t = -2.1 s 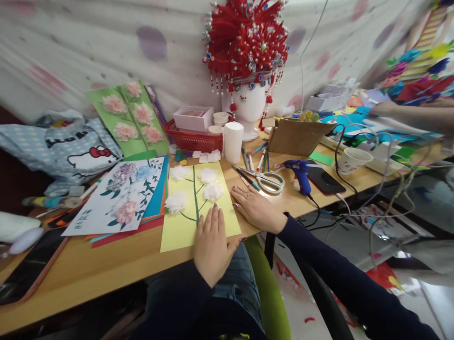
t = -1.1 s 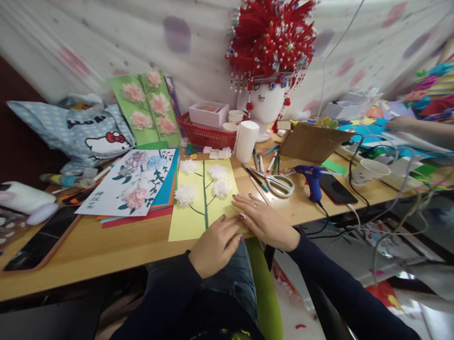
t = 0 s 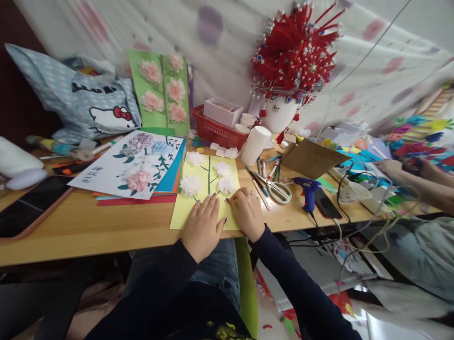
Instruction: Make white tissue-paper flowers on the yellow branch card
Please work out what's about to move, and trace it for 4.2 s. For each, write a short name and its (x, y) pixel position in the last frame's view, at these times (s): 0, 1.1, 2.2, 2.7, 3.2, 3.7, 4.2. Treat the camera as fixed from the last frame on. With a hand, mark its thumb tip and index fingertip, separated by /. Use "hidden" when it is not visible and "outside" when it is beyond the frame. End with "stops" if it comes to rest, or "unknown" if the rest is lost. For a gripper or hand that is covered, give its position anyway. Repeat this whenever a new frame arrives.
right hand: (229, 197)/(231, 201) (257, 181)/(263, 184) unknown

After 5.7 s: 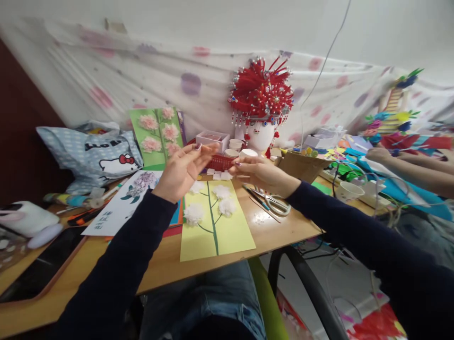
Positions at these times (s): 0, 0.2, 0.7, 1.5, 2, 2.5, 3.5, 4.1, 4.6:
left hand: (202, 146)/(212, 151) (206, 159)/(212, 163) (212, 180)/(219, 186) (201, 178)/(207, 178) (192, 213)/(195, 213) (196, 260)/(194, 233) (214, 267)/(207, 236) stops
right hand: (235, 165)/(236, 163) (213, 166)/(203, 188) (244, 164)/(247, 164) (235, 178)/(242, 182) unknown

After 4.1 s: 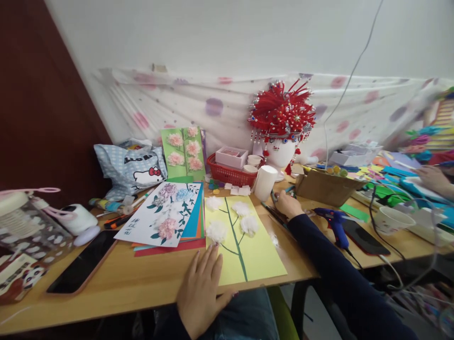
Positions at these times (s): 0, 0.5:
right hand: (277, 198)/(279, 198) (291, 201)/(281, 196)

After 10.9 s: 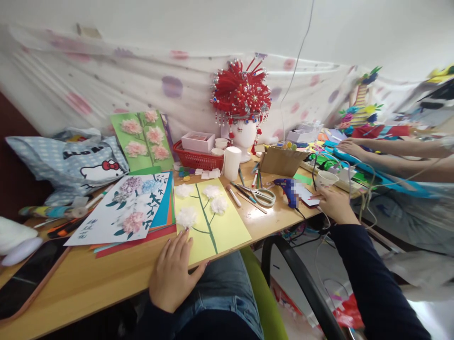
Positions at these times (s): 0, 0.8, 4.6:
right hand: (323, 201)/(314, 199) (320, 200)/(312, 200) (317, 203)/(308, 190)

